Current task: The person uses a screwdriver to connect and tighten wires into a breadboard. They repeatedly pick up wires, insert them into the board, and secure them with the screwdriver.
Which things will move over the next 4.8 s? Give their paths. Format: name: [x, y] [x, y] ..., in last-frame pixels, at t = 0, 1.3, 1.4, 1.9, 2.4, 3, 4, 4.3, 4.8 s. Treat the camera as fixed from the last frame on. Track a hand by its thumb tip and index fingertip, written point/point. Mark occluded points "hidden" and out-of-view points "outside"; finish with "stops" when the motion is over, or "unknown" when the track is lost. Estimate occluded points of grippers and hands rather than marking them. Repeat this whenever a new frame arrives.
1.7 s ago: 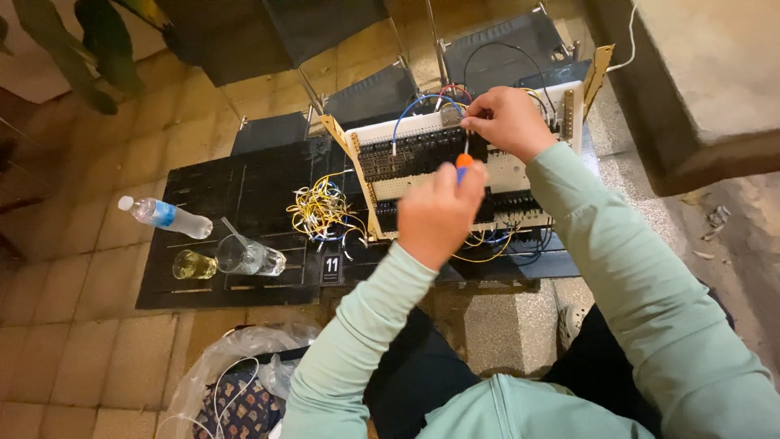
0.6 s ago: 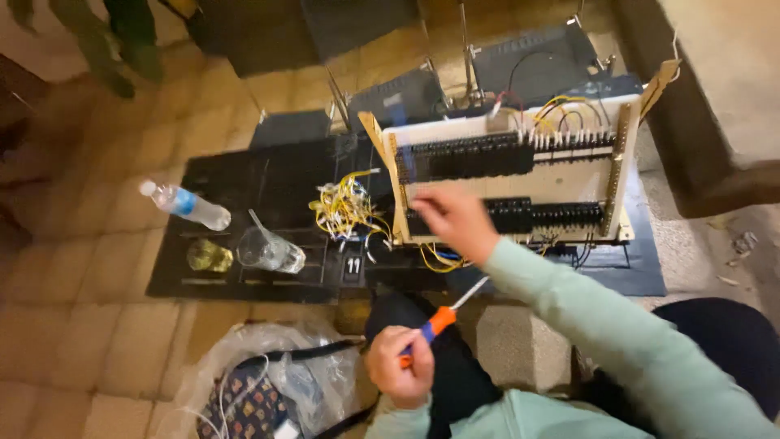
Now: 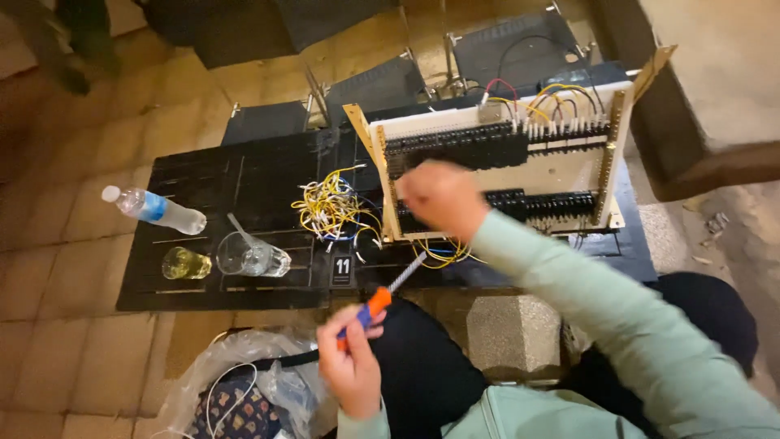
orange and blue screwdriver: [378, 302] [530, 167] [530, 173] [530, 200] [529, 229] [342, 303] [503, 159] [508, 158] [526, 142]
short black wire: hidden [489, 105] [493, 106] [489, 108] [500, 89] [305, 177] hidden hidden hidden
left hand: [354, 325]/[353, 316] [538, 198]/[546, 184] [558, 170]/[571, 156] [560, 158]/[574, 138] [524, 245]/[510, 241] [310, 326]/[316, 325] [498, 186]/[486, 168] [507, 182]/[501, 167] [529, 169]/[540, 150]
right hand: [410, 186]/[412, 197] [507, 123]/[508, 122] [512, 121]/[511, 123] [519, 121]/[508, 126] [511, 99]/[511, 109] [329, 196]/[326, 194] [502, 114]/[496, 88] [510, 110]/[515, 101] [509, 106]/[516, 108]

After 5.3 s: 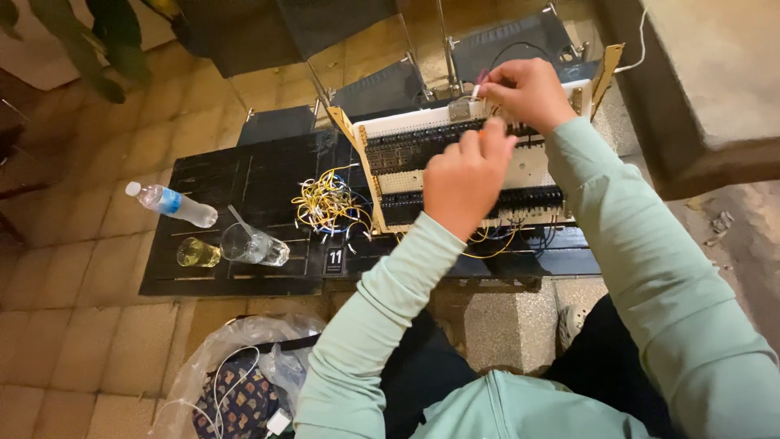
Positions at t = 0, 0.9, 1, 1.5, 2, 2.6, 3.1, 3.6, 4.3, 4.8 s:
orange and blue screwdriver: [405, 201] [304, 291] [302, 266] [466, 160] [478, 167] [470, 158] [476, 146] [472, 150] [494, 151] [489, 163]
long yellow wire: [500, 89] [500, 89] [500, 89] [486, 93] [473, 96] [472, 97] [473, 96] [473, 95] [477, 93] [517, 87]
left hand: [517, 137]/[491, 127] [280, 309]/[269, 305] [287, 287]/[276, 282] [465, 184]/[460, 172] [486, 194]/[478, 188] [476, 184]/[470, 176] [480, 168]/[476, 156] [473, 168]/[465, 159] [504, 175]/[511, 157] [493, 183]/[499, 177]
right hand: [481, 88]/[494, 100] [346, 190]/[340, 180] [359, 179]/[349, 169] [488, 121]/[486, 123] [499, 115]/[489, 123] [498, 112]/[501, 121] [496, 112]/[488, 121] [493, 115]/[485, 122] [490, 114]/[484, 119] [529, 70]/[519, 63]

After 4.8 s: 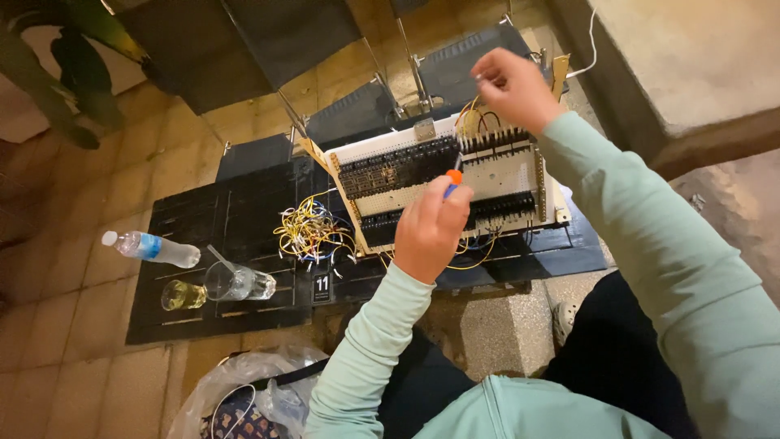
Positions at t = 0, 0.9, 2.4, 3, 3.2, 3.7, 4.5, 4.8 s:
orange and blue screwdriver: [453, 178] [442, 161] hidden hidden [434, 184] [380, 311] [407, 291] [464, 265]
long yellow wire: [474, 101] hidden hidden [469, 104] [494, 85] [514, 62] [538, 104] [538, 104]
left hand: [459, 197]/[465, 191] [450, 181]/[445, 175] [476, 155]/[455, 116] [481, 154]/[462, 139] [426, 198]/[413, 184] [343, 321]/[353, 313] [372, 294]/[367, 280] [465, 270]/[448, 266]
right hand: [484, 83]/[474, 77] [455, 134]/[450, 132] [454, 118]/[451, 124] [451, 84]/[457, 88] [491, 58]/[495, 65] [515, 25]/[510, 13] [691, 175]/[714, 147] [542, 221]/[546, 215]

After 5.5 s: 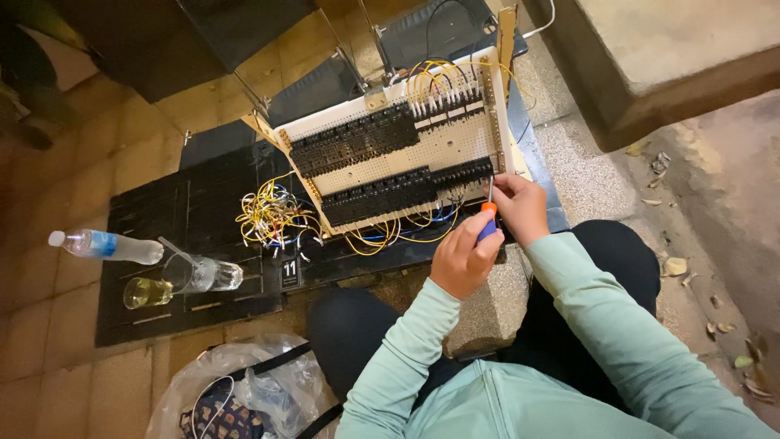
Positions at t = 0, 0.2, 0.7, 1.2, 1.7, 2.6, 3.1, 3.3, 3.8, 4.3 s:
orange and blue screwdriver: [489, 211] [489, 207] [491, 208] [493, 202] [494, 208] [490, 206] [489, 205] [492, 204] [497, 210] [435, 242]
left hand: [500, 233]/[501, 235] [499, 230]/[499, 230] [502, 232]/[506, 230] [509, 223]/[503, 214] [515, 231]/[501, 214] [505, 229]/[499, 218] [505, 229]/[498, 217] [508, 226]/[502, 211] [518, 239]/[509, 219] [443, 264]/[435, 252]
right hand: [487, 188]/[488, 182] [488, 188]/[487, 183] [488, 189]/[486, 183] [484, 188]/[488, 186] [485, 194]/[489, 191] [492, 188]/[489, 182] [492, 187]/[489, 182] [493, 187]/[490, 184] [484, 203]/[489, 203] [491, 247]/[490, 243]

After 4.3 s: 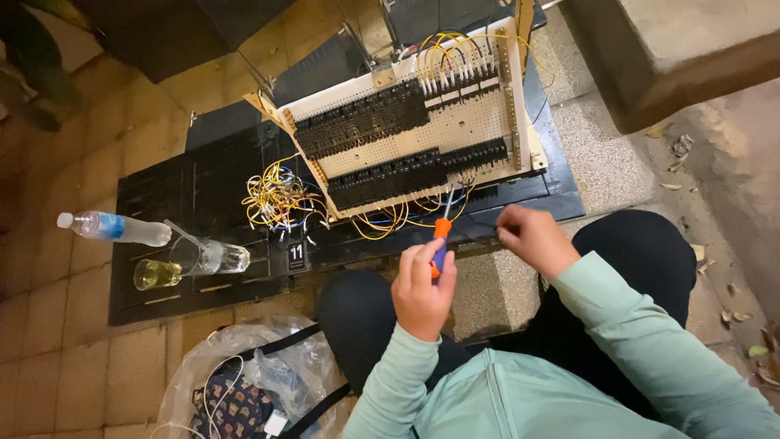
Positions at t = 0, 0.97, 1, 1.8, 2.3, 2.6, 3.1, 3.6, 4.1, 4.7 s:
orange and blue screwdriver: [441, 229] [462, 202] [463, 203] [472, 200] [468, 216] [431, 227] [435, 217] [441, 205] [453, 220] [333, 315]
black wire with white tips: [483, 223] [481, 200] [480, 200] [488, 200] [480, 191] [467, 205] [463, 203] [465, 197] hidden hidden
left hand: [449, 252]/[441, 240] [474, 224]/[465, 213] [475, 224]/[466, 213] [499, 224]/[479, 201] [480, 242]/[467, 228] [440, 246]/[429, 237] [443, 234]/[432, 227] [458, 219]/[447, 207] [468, 229]/[448, 205] [312, 346]/[315, 336]
right hand: [499, 234]/[498, 229] [473, 202]/[478, 203] [473, 202]/[478, 203] [477, 208]/[480, 203] [482, 211]/[485, 206] [474, 206]/[474, 201] [458, 214]/[463, 211] [465, 220]/[467, 213] [465, 230]/[470, 220] [265, 204]/[283, 206]

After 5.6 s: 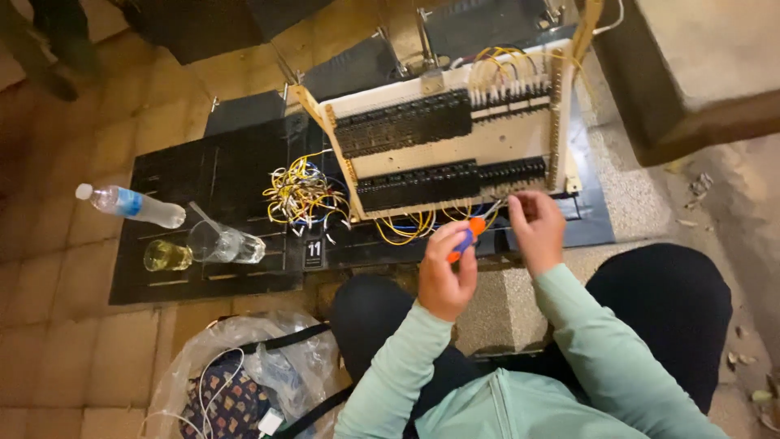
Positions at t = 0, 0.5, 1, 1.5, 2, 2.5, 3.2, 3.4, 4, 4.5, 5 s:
orange and blue screwdriver: [475, 227] [506, 212] [521, 211] [533, 204] [452, 233] [443, 226] [456, 219] [458, 218] [453, 222] [429, 243] [297, 318]
white wire: [502, 204] [507, 199] [495, 209] [483, 219] [470, 230] [472, 228] [473, 223] [473, 221] [473, 217] [465, 238] [319, 204]
left hand: [472, 246]/[461, 231] [509, 242]/[507, 230] [529, 247]/[541, 229] [564, 236]/[552, 200] [457, 255]/[452, 248] [448, 245]/[443, 242] [475, 229]/[460, 225] [474, 237]/[464, 212] [469, 235]/[464, 228] [434, 270]/[422, 262] [289, 347]/[277, 349]
right hand: [508, 198]/[512, 196] [507, 196]/[507, 190] [506, 195]/[508, 192] [499, 201]/[506, 198] [477, 233]/[477, 226] [483, 238]/[484, 231] [460, 211]/[459, 208] [467, 211]/[471, 207] [471, 233]/[471, 231] [480, 246]/[485, 244] [333, 217]/[323, 192]

